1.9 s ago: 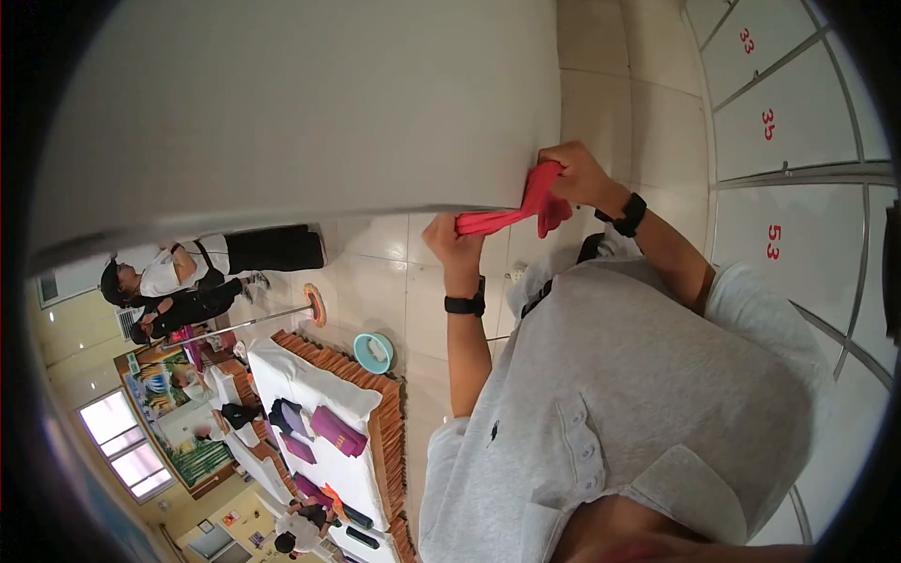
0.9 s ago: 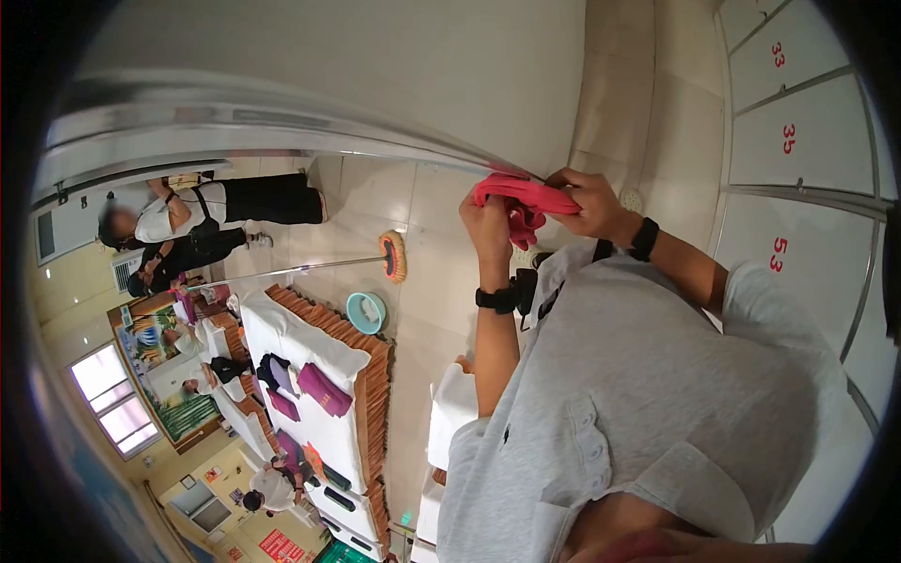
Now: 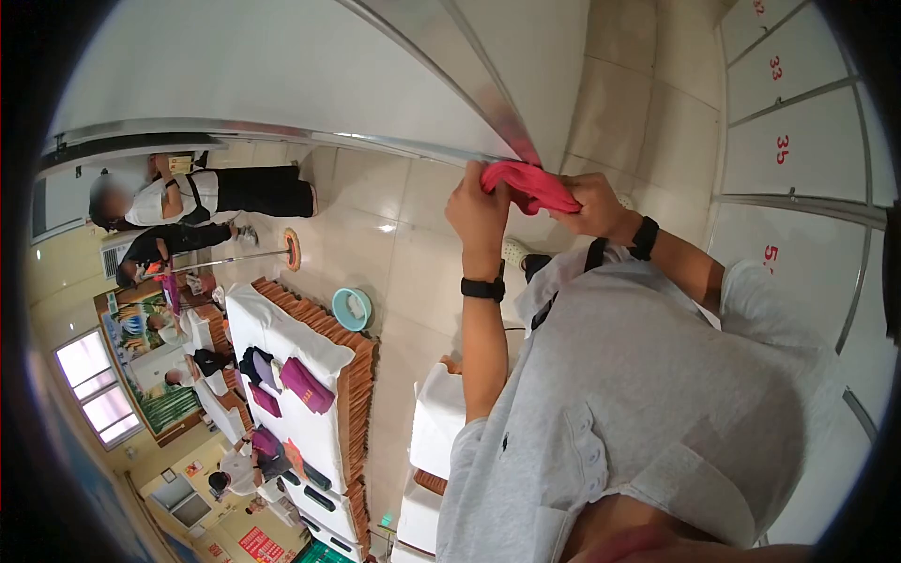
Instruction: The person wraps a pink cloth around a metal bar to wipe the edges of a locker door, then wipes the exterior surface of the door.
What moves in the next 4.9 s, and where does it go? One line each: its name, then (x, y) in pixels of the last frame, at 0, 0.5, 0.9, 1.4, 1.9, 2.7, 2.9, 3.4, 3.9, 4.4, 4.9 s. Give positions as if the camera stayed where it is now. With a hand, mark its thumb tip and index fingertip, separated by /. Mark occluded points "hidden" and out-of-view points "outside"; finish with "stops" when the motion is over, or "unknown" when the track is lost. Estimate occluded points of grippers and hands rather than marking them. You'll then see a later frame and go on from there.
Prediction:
pink cloth: (529, 186) (493, 224) (468, 258) (432, 245) (437, 256) (452, 214) (455, 209) (433, 214) (438, 215) (406, 169) (430, 193)
white metal-edged locker door: (443, 153) (413, 178) (402, 198) (394, 216) (394, 216) (413, 217) (416, 212) (396, 222) (402, 217) (421, 214) (416, 216)
left hand: (498, 179)/(487, 170) (466, 223)/(462, 234) (458, 256)/(460, 253) (414, 256)/(415, 243) (422, 296)/(424, 277) (445, 234)/(452, 227) (439, 234)/(449, 237) (423, 233)/(413, 219) (434, 234)/(431, 229) (404, 188)/(401, 183) (415, 199)/(406, 196)
right hand: (549, 213)/(543, 193) (522, 241)/(524, 233) (484, 253)/(474, 250) (462, 231)/(453, 229) (466, 237)/(461, 230) (465, 225)/(454, 213) (458, 199)/(454, 186) (463, 205)/(440, 182) (454, 215)/(438, 204) (411, 163)/(407, 162) (436, 182)/(419, 174)

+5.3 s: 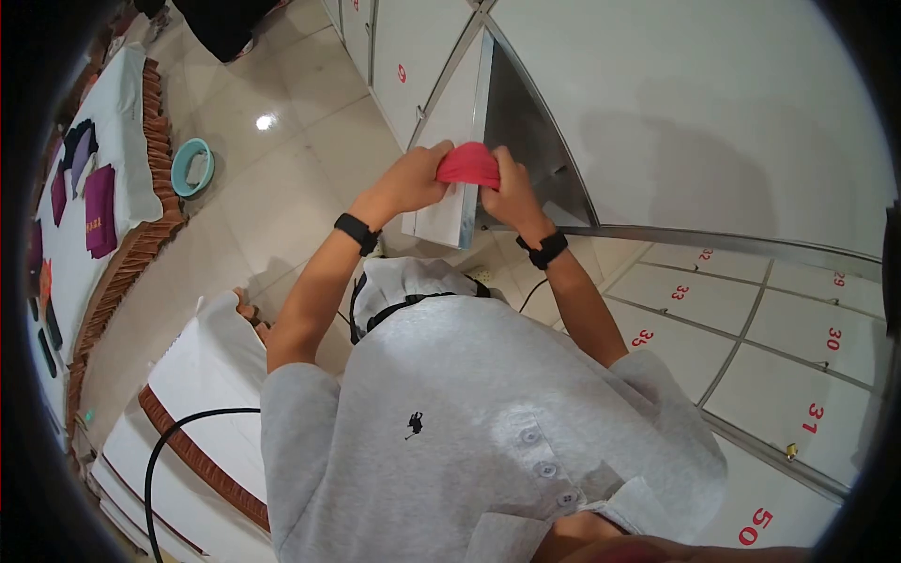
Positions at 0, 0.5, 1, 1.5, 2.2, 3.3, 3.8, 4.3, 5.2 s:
pink cloth: (469, 165) (464, 195) (469, 127) (469, 159) (474, 145) (472, 164) (471, 180) (475, 136) (472, 187)
white metal-edged locker door: (450, 137) (448, 134) (461, 151) (455, 130) (454, 130) (448, 129) (445, 128) (454, 155) (452, 138)
left hand: (450, 175)/(447, 159) (461, 213)/(454, 201) (469, 137)/(453, 155) (471, 164)/(448, 188) (473, 145)/(446, 175) (470, 160)/(456, 181) (469, 173)/(452, 198) (473, 136)/(459, 160) (474, 183)/(454, 207)
right hand: (483, 176)/(489, 159) (471, 213)/(482, 201) (485, 130)/(484, 155) (479, 155)/(468, 169) (479, 142)/(472, 161) (487, 164)/(475, 170) (490, 171)/(474, 181) (494, 134)/(487, 156) (490, 176)/(480, 194)

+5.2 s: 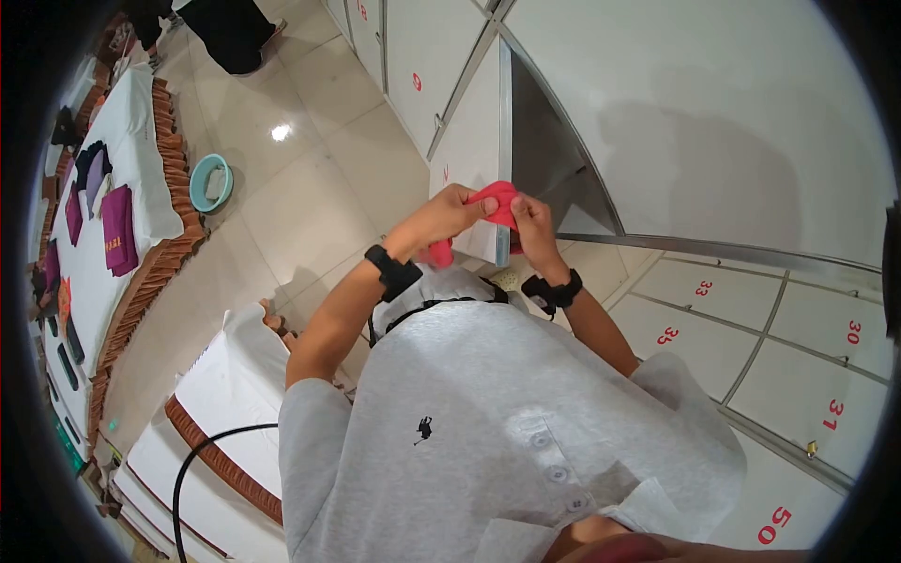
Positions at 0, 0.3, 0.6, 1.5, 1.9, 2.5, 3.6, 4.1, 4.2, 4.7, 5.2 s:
pink cloth: (497, 201) (496, 178) (496, 129) (493, 220) (496, 170) (495, 138) (495, 142) (494, 120) (492, 139) (494, 88) (490, 119)
white metal-edged locker door: (474, 155) (474, 146) (476, 176) (474, 155) (478, 150) (481, 173) (484, 173) (482, 165) (481, 169) stops
left hand: (498, 198)/(479, 222) (496, 178)/(488, 196) (496, 129)/(481, 154) (492, 215)/(483, 230) (494, 173)/(478, 194) (494, 134)/(473, 154) (496, 140)/(487, 156) (496, 117)/(486, 144) (494, 128)/(483, 155) (493, 83)/(475, 101) (488, 117)/(473, 145)
right hand: (514, 191)/(504, 207) (512, 171)/(512, 192) (517, 121)/(495, 138) (509, 209)/(509, 224) (516, 162)/(502, 182) (514, 130)/(506, 150) (512, 132)/(504, 152) (516, 110)/(495, 127) (511, 125)/(492, 142) (512, 81)/(494, 97) (505, 113)/(487, 122)

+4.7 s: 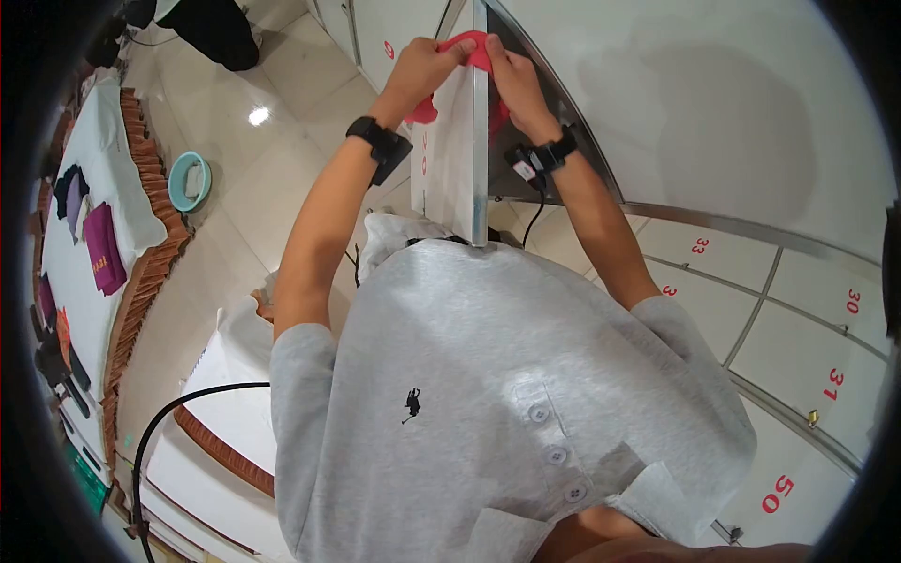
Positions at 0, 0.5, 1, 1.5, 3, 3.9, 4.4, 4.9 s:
pink cloth: (472, 49) (469, 83) (469, 146) (472, 55) (463, 46) (447, 106) (462, 23) (465, 28)
white metal-edged locker door: (458, 141) (456, 141) (455, 122) (457, 131) (446, 131) (430, 136) (433, 123) (429, 126)
left hand: (469, 44)/(452, 65) (466, 82)/(451, 113) (469, 141)/(455, 167) (468, 54)/(444, 83) (459, 43)/(447, 69) (439, 100)/(422, 133) (458, 21)/(443, 49) (455, 14)/(441, 50)
right hand: (491, 41)/(472, 59) (486, 76)/(466, 87) (487, 131)/(476, 149) (495, 42)/(470, 60) (479, 36)/(460, 54) (462, 93)/(454, 113) (484, 16)/(466, 30) (483, 25)/(464, 32)

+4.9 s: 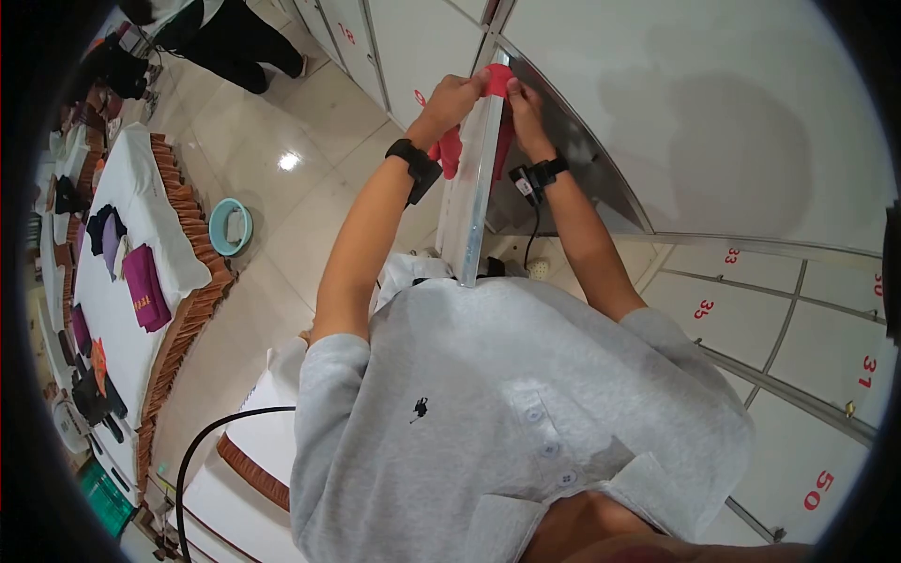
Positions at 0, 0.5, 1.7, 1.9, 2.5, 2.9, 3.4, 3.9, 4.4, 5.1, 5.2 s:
pink cloth: (496, 80) (501, 63) (503, 70) (500, 71) (481, 159) (493, 89) (498, 107) (488, 129) (501, 75) (484, 173) (486, 130)
white metal-edged locker door: (473, 176) (475, 174) (475, 175) (473, 165) (472, 179) (474, 174) (477, 173) (478, 170) (470, 174) (485, 162) (481, 171)
left hand: (485, 68)/(477, 103) (491, 54)/(480, 89) (489, 55)/(487, 90) (487, 61)/(480, 77) (477, 163)/(463, 170) (487, 92)/(469, 108) (492, 112)/(465, 138) (477, 122)/(455, 154) (487, 70)/(475, 106) (481, 171)/(475, 195) (481, 129)/(469, 154)
right hand: (512, 76)/(494, 83) (514, 62)/(507, 61) (517, 66)/(504, 65) (512, 73)/(495, 77) (495, 165)/(480, 163) (499, 93)/(493, 99) (500, 112)/(493, 128) (492, 126)/(487, 132) (505, 81)/(493, 98) (490, 171)/(482, 193) (496, 126)/(488, 147)

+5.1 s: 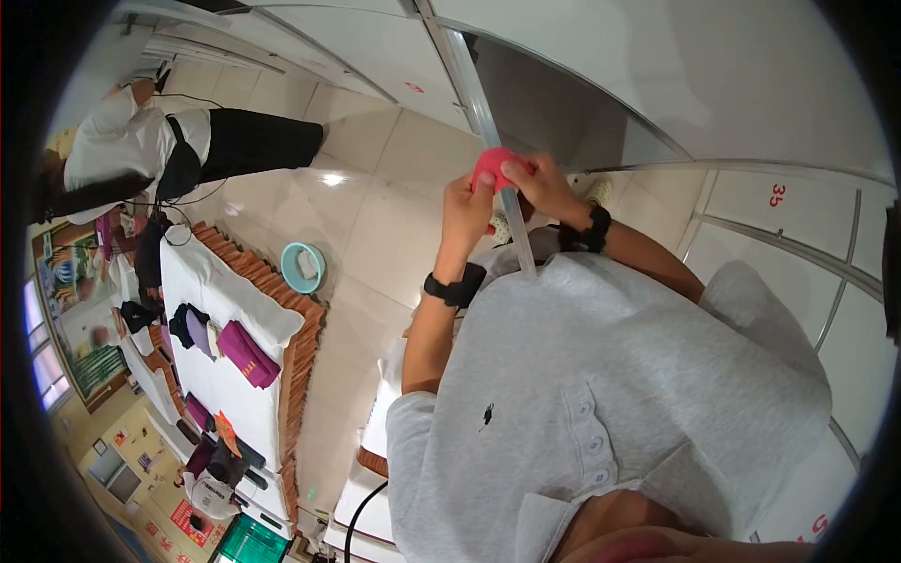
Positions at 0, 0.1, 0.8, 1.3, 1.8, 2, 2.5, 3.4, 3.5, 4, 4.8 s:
pink cloth: (497, 166) (481, 120) (470, 75) (513, 205) (526, 235) (528, 242) (532, 243) (532, 245) (527, 239) (549, 260) (503, 344)
white metal-edged locker door: (493, 155) (492, 161) (495, 167) (505, 209) (506, 234) (501, 236) (483, 226) (484, 225) (481, 222) (489, 221) (501, 224)
left hand: (492, 168)/(498, 188) (474, 124)/(476, 148) (451, 82)/(463, 118) (508, 208)/(505, 233) (523, 242)/(520, 260) (524, 245)/(524, 263) (529, 253)/(532, 250) (527, 259)/(525, 255) (525, 255)/(527, 249) (549, 267)/(544, 263) (520, 352)/(537, 335)
right hand: (499, 166)/(505, 183) (487, 114)/(492, 132) (474, 77)/(477, 94) (525, 206)/(527, 224) (540, 241)/(548, 253) (543, 246)/(549, 254) (541, 251)/(538, 240) (539, 255)/(548, 246) (538, 250)/(548, 240) (561, 272)/(561, 283) (496, 376)/(506, 359)

